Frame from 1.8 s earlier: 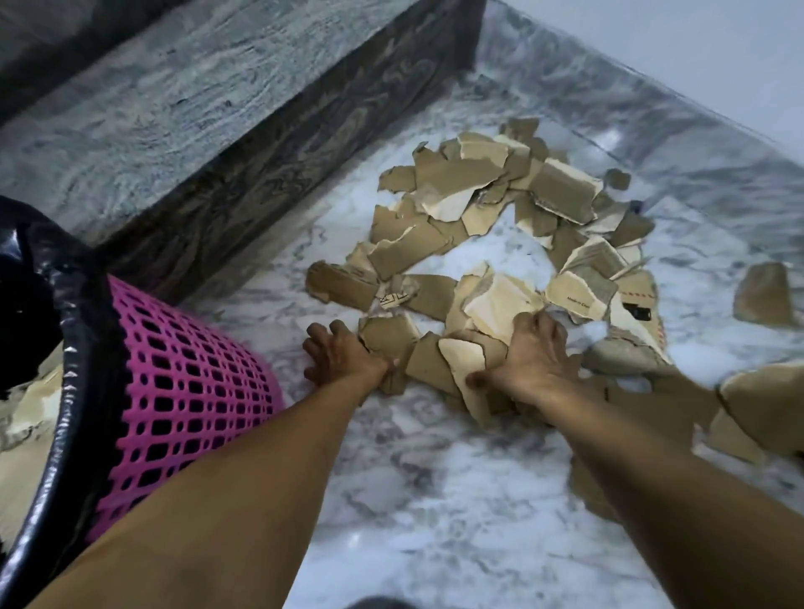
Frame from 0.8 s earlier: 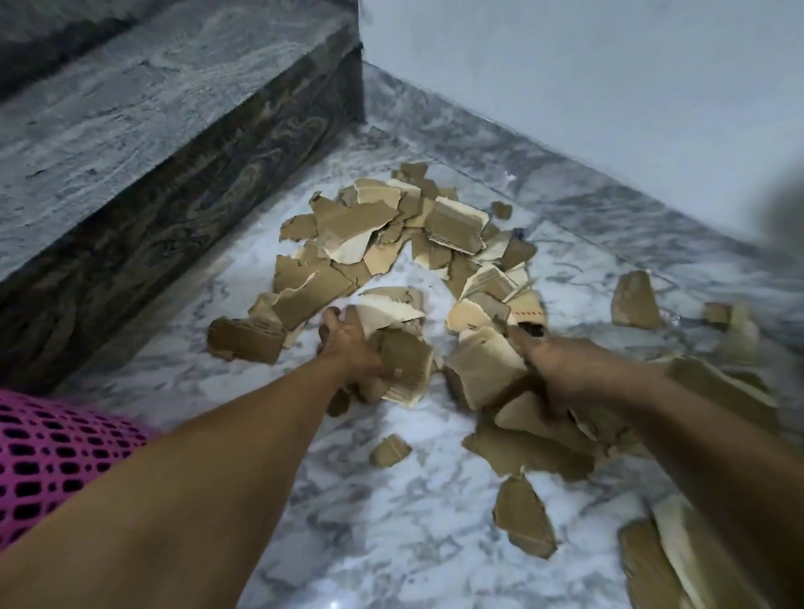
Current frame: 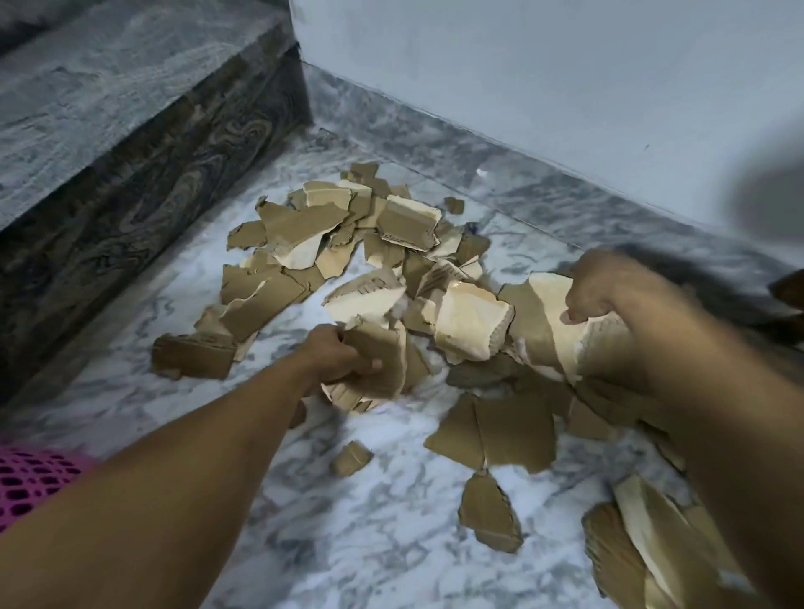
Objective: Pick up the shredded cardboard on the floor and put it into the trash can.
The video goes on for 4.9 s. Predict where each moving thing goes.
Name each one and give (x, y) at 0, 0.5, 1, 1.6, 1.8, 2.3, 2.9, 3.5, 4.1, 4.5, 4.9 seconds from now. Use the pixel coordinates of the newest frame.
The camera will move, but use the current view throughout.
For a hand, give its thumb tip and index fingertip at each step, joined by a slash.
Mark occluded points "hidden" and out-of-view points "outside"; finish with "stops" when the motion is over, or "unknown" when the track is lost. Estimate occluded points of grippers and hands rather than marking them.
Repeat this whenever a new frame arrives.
bunch of torn cardboard pieces: (371, 349) (458, 311) (450, 331) (356, 376) (340, 401) (303, 457) outside hidden outside hidden hidden
bunch of torn cardboard pieces: (565, 333) (568, 344) (542, 369) (459, 462) (459, 463) (453, 490) (146, 262) outside outside hidden hidden
left hand: (377, 369)/(364, 350) (486, 318)/(440, 304) (462, 337)/(432, 313) (356, 382)/(331, 350) (338, 412)/(312, 373) (298, 471)/(263, 417) outside unknown
right hand: (551, 307)/(579, 295) (569, 343)/(597, 341) (547, 388)/(574, 357) (474, 493)/(488, 400) (475, 499)/(483, 411) (471, 498)/(456, 450) (74, 322)/(209, 204) unknown

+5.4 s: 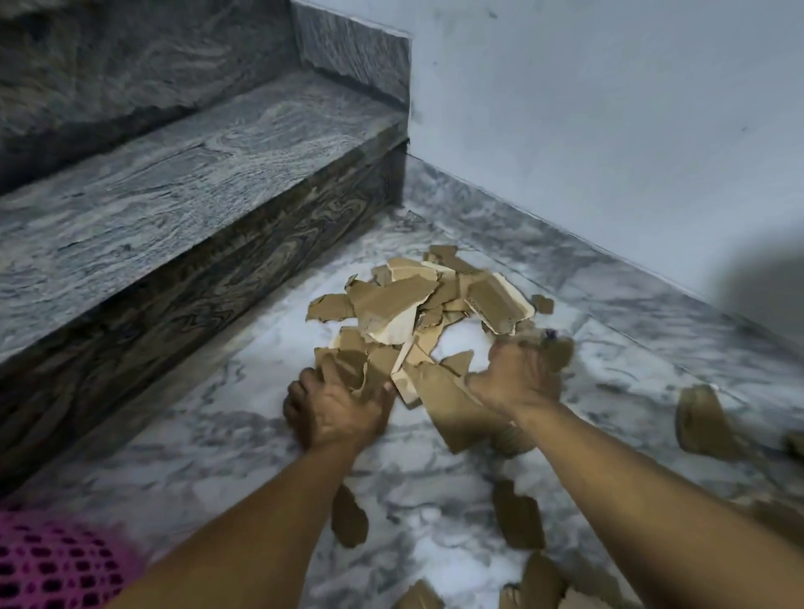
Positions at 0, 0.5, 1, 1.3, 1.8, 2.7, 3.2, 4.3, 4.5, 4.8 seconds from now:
bunch of brown cardboard pieces: (352, 374) (359, 390) (358, 390) (362, 403) (356, 502) (449, 500) (453, 507) (367, 524) stops
stack of pale cardboard pieces: (496, 301) (452, 282) (424, 305) (444, 363) (473, 462) (565, 451) (564, 555) (514, 444) (530, 414) (464, 465)
left hand: (391, 381)/(336, 362) (391, 374)/(300, 352) (391, 373)/(298, 348) (376, 394)/(330, 348) (371, 515)/(357, 448) (473, 510)/(458, 463) (486, 550)/(479, 490) (368, 531)/(347, 484) (364, 529)/(341, 488) (362, 528)/(341, 492)
right hand: (469, 376)/(490, 363) (425, 289)/(454, 264) (389, 322)/(398, 273) (424, 390)/(421, 337) (484, 499)/(439, 434) (578, 489)/(604, 463) (593, 606)/(589, 555) (516, 462)/(527, 418) (531, 430)/(541, 398) (458, 482)/(465, 465)

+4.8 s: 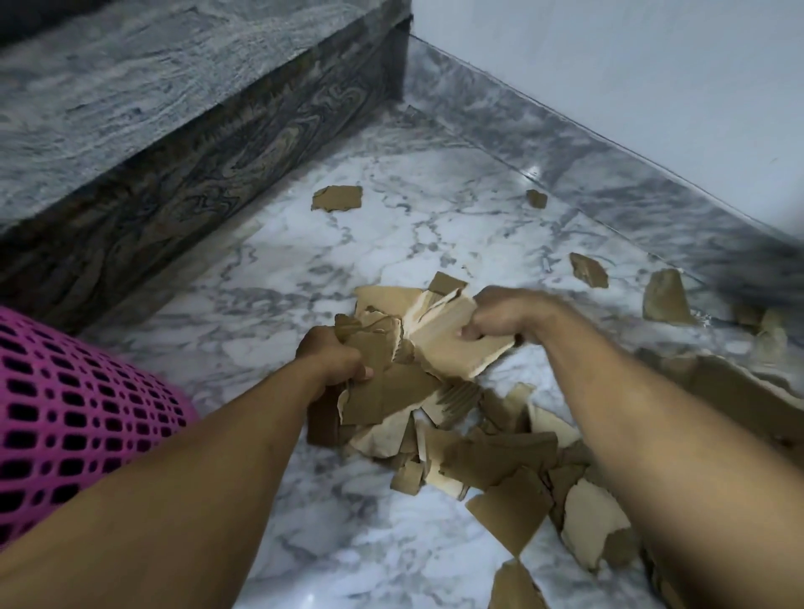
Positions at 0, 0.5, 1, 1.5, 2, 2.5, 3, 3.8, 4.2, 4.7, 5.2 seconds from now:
bunch of brown cardboard pieces: (374, 377) (341, 326) outside outside outside outside hidden hidden hidden hidden hidden
stack of pale cardboard pieces: (459, 334) (490, 290) (354, 93) outside outside outside hidden hidden hidden hidden hidden
handful of brown cardboard pieces: hidden (470, 470) (470, 470) (470, 470) (470, 470) (470, 470) (501, 470) (502, 459) (426, 433) (438, 441) (434, 444)
handful of cream and brown cardboard pieces: (593, 521) (593, 521) (593, 521) (593, 521) (593, 521) (593, 521) (595, 516) (568, 486) (528, 562) (486, 564) (505, 436)
left hand: (373, 373)/(354, 351) (346, 320)/(323, 298) outside unknown
right hand: (455, 335)/(461, 325) (494, 295)/(500, 278) (301, 108)/outside unknown

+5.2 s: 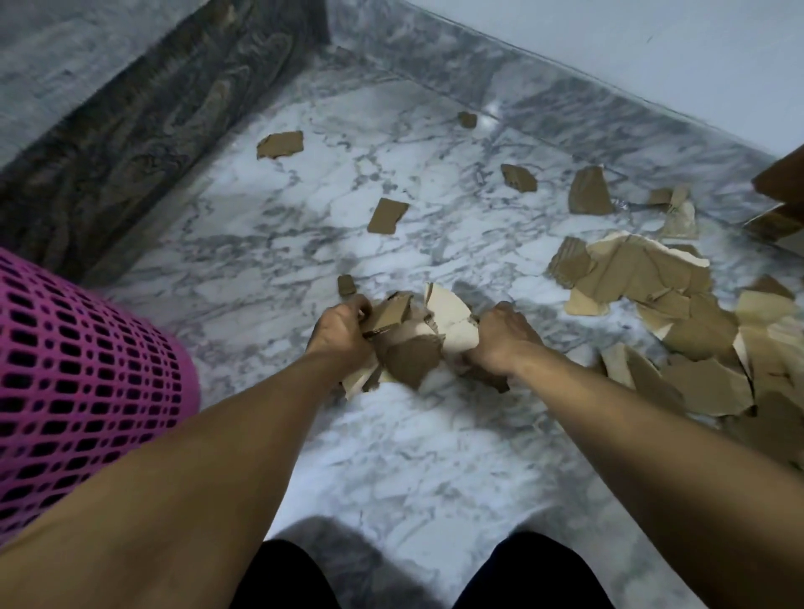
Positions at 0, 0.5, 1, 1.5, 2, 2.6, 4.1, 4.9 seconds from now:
handful of brown cardboard pieces: (392, 342) (392, 331) (399, 324) (347, 245) outside outside hidden hidden
handful of cream and brown cardboard pieces: (455, 329) (451, 333) (445, 333) (432, 257) outside outside hidden hidden
small stack of cardboard scraps: hidden hidden hidden hidden hidden (61, 464) (313, 331) (357, 290)
small handful of cardboard scraps: hidden hidden hidden (380, 401) (380, 401) (380, 401) (382, 397) (386, 364)
left hand: (366, 338)/(369, 313) (402, 340)/(358, 312) (410, 360)/(382, 325) (353, 299)/(334, 248) outside outside (307, 364)/(293, 304) (358, 292)/(341, 267)
right hand: (454, 361)/(474, 327) (438, 359)/(477, 320) (432, 360)/(452, 330) (404, 294)/(425, 254) outside outside (377, 399)/(372, 377) (384, 369)/(382, 354)

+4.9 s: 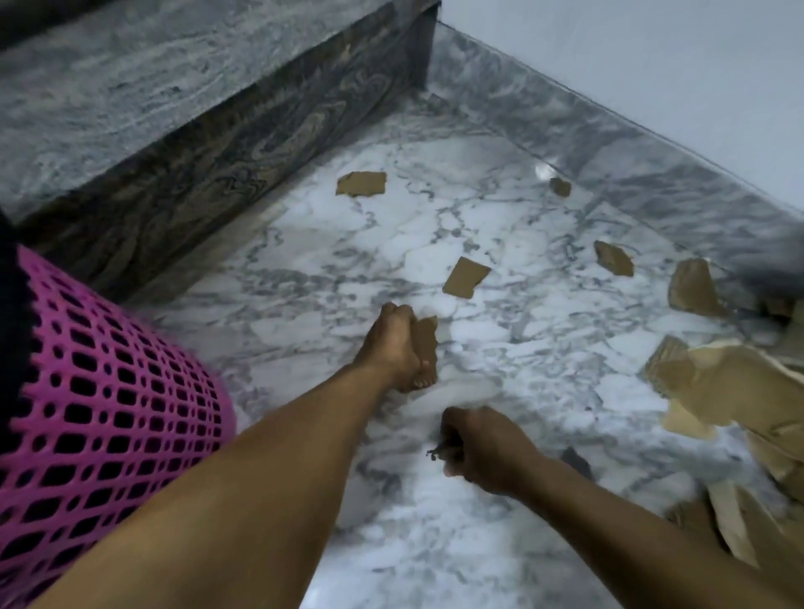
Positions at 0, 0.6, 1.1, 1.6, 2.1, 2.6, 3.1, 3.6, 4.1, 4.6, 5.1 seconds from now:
small stack of cardboard scraps: (421, 352) (394, 283) (390, 188) (421, 205) (544, 224) (587, 195) (583, 201) (590, 202) (620, 204) (642, 238) (648, 306)
small handful of cardboard scraps: (447, 450) (465, 274) (461, 266) (460, 262) (599, 259) (610, 255) (597, 250) (577, 245) (702, 278) (694, 293) (675, 376)
left hand: (427, 359)/(412, 326) (399, 287)/(382, 265) (389, 195)/(367, 168) (415, 211)/(400, 195) (536, 230)/(518, 212) (574, 206)/(558, 177) (567, 212)/(548, 193) (570, 215)/(557, 197) (613, 221)/(607, 190) (623, 242)/(619, 238) (636, 305)/(627, 301)
right hand: (446, 456)/(446, 438) (463, 276)/(471, 252) (454, 277)/(470, 259) (451, 272)/(464, 257) (594, 254)/(617, 244) (590, 255)/(613, 257) (581, 249)/(586, 243) (561, 245)/(560, 243) (669, 280)/(690, 274) (678, 286)/(682, 284) (654, 377)/(661, 344)

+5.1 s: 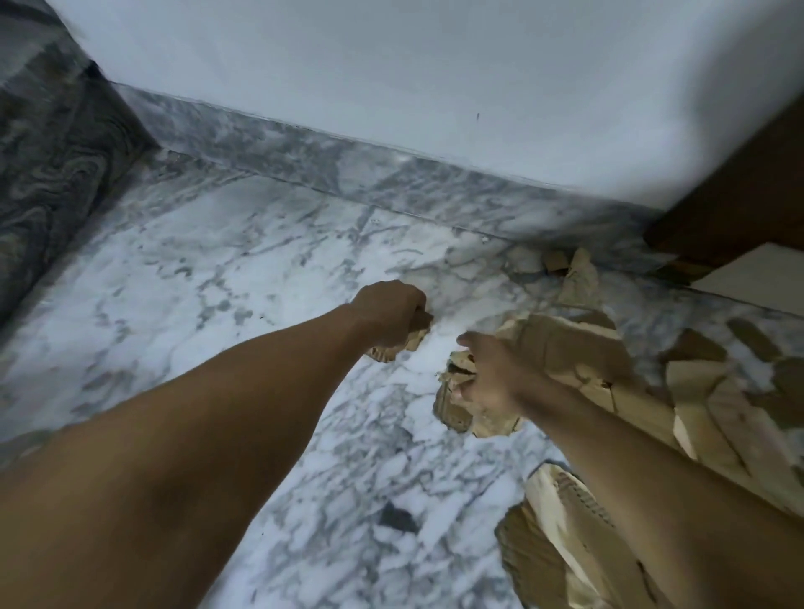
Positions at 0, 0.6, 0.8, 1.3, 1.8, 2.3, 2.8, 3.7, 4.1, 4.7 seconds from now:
pink trash can with black liner: hidden hidden outside outside outside outside (21, 416) (333, 251) stops
small stack of cardboard scraps: (402, 333) (251, 442) outside hidden hidden hidden hidden hidden hidden hidden
small handful of cardboard scraps: (467, 383) (445, 430) (352, 490) hidden hidden hidden hidden hidden hidden hidden
left hand: (418, 318)/(414, 314) (289, 376)/(305, 364) (157, 424)/(188, 402) unknown
right hand: (454, 389)/(460, 345) (443, 411)/(444, 394) (337, 419)/(358, 392) unknown

